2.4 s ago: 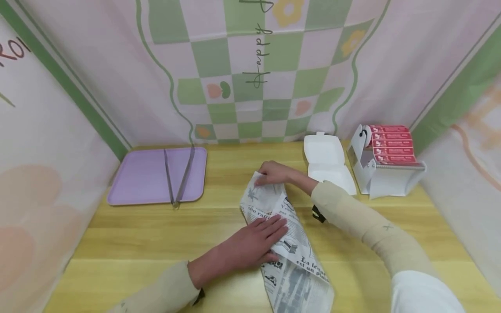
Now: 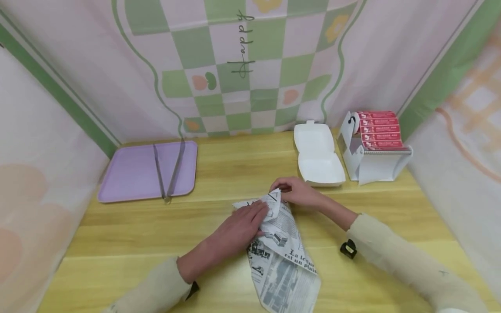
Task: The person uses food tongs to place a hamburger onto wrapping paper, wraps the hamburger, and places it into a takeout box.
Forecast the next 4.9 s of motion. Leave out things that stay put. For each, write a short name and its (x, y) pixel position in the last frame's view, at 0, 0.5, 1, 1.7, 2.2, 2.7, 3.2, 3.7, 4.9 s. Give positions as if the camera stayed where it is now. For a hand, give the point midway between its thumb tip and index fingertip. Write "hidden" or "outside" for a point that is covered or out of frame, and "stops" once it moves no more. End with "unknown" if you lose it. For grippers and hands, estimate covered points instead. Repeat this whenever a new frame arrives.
right hand: (283, 194) (282, 191) (284, 189) (289, 184) (289, 186) (292, 185) (291, 189) (292, 188) (281, 221)

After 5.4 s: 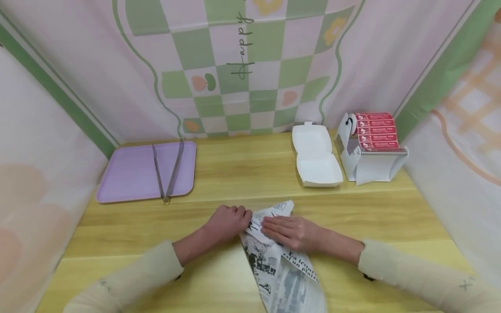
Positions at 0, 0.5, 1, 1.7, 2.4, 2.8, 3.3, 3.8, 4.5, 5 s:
newsprint wrapping paper with hamburger inside: (279, 253) (276, 255) (276, 257) (279, 259) (273, 228) (274, 228) (276, 229) (271, 223) (247, 199) (247, 199)
left hand: (253, 215) (256, 215) (259, 216) (268, 243) (264, 206) (266, 206) (270, 207) (267, 214) (247, 187) (247, 192)
right hand: (279, 233) (278, 235) (276, 236) (275, 239) (274, 203) (277, 205) (285, 210) (285, 208) (264, 187) (266, 198)

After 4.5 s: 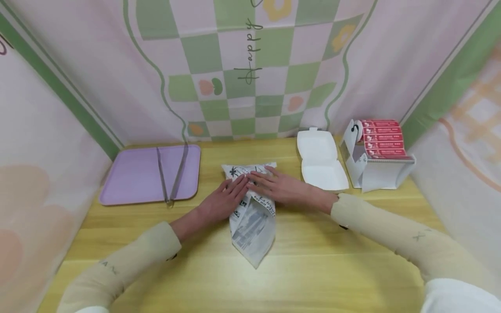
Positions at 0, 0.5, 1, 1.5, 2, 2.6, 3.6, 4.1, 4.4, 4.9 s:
newsprint wrapping paper with hamburger inside: (252, 203) (252, 204) (252, 206) (252, 204) (258, 195) (260, 193) (261, 190) (261, 189) (258, 189) (249, 197)
left hand: (252, 192) (251, 197) (252, 196) (251, 194) (258, 192) (261, 189) (261, 186) (262, 186) (258, 183) (247, 191)
right hand: (269, 192) (270, 203) (277, 201) (283, 199) (284, 191) (296, 191) (294, 182) (294, 181) unknown

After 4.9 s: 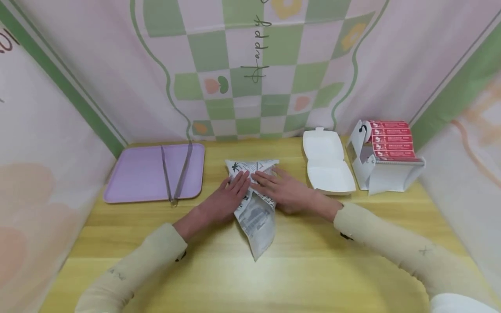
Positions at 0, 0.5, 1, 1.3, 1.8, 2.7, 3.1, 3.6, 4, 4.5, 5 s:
newsprint wrapping paper with hamburger inside: (254, 197) (254, 202) (255, 199) (259, 193) (261, 187) (261, 191) (258, 193) (254, 191) (254, 200) (254, 184) (254, 178)
left hand: (252, 191) (255, 199) (252, 199) (258, 196) (262, 190) (260, 189) (255, 191) (251, 192) (252, 198) (254, 194) (243, 187)
right hand: (273, 193) (273, 205) (285, 196) (285, 193) (299, 189) (292, 199) (289, 190) (271, 192) (269, 195) (272, 189) (279, 180)

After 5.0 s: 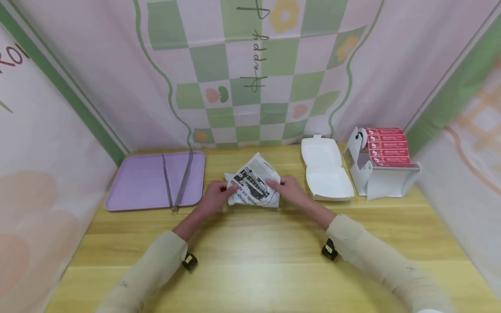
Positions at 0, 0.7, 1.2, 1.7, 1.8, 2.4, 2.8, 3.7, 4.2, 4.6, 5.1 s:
left hand: (243, 193) (245, 184) (248, 181) (246, 183) (244, 182) (244, 202) (244, 206) (238, 203) (239, 187) (264, 192) (265, 194)
right hand: (278, 185) (281, 181) (280, 180) (262, 177) (263, 177) (256, 180) (254, 182) (252, 184) (252, 184) (266, 179) (282, 205)

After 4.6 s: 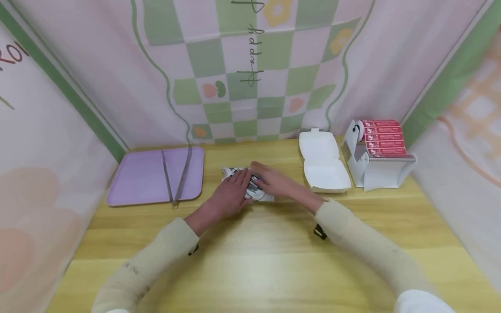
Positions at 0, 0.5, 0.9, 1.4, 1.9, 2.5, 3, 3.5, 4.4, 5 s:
right hand: (264, 173) (280, 198) (285, 204) (308, 198) (399, 181) (395, 175) (386, 186) (393, 197) (396, 171) (411, 146)

